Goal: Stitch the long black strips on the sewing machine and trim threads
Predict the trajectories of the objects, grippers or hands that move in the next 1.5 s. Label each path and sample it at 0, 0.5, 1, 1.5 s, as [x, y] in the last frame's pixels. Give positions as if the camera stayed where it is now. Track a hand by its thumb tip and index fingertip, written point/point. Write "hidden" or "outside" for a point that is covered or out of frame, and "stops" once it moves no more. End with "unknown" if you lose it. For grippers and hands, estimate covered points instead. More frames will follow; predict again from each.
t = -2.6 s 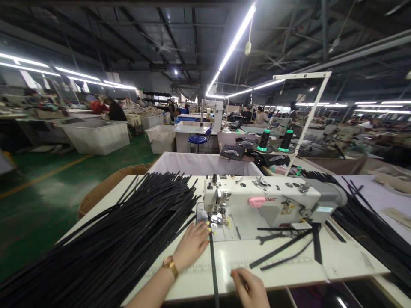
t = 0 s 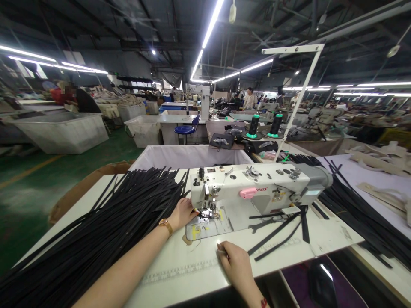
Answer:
left hand: [198, 211]/[198, 208] [198, 212]/[198, 210] [194, 216]/[196, 217] [196, 227]/[195, 226]

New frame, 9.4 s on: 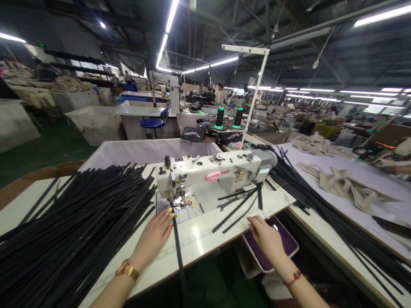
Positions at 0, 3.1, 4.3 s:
long black strip: [178, 248] [172, 241] hidden
long black strip: [243, 215] [248, 229] [179, 255]
right hand: [251, 227]/[245, 222] [174, 268]/[172, 255] [172, 225]/[169, 232]

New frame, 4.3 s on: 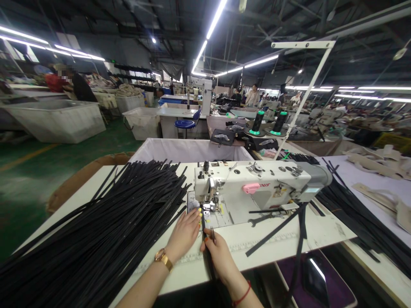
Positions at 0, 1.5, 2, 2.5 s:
long black strip: [211, 269] [206, 263] hidden hidden
left hand: [198, 225]/[204, 216] [198, 225]/[204, 216] [200, 188]/[203, 188] [180, 198]/[180, 202]

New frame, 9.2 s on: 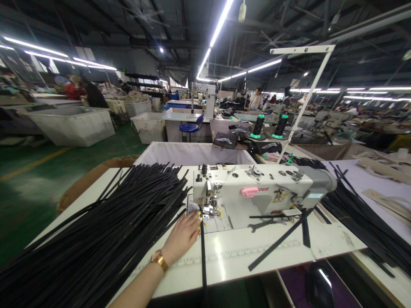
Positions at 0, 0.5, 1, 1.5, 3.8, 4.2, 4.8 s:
long black strip: [204, 257] [204, 257] [204, 257] [203, 236] hidden [197, 208] [196, 216]

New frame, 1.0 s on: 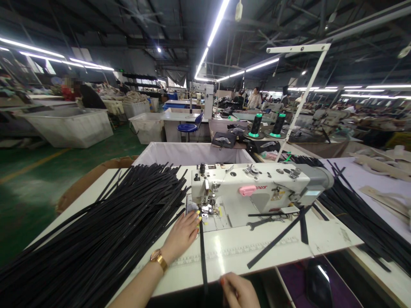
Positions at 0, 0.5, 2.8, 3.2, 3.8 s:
long black strip: [203, 255] [202, 234] hidden [196, 208] [195, 215]
right hand: [224, 271]/[221, 283] [230, 250]/[225, 246] stops

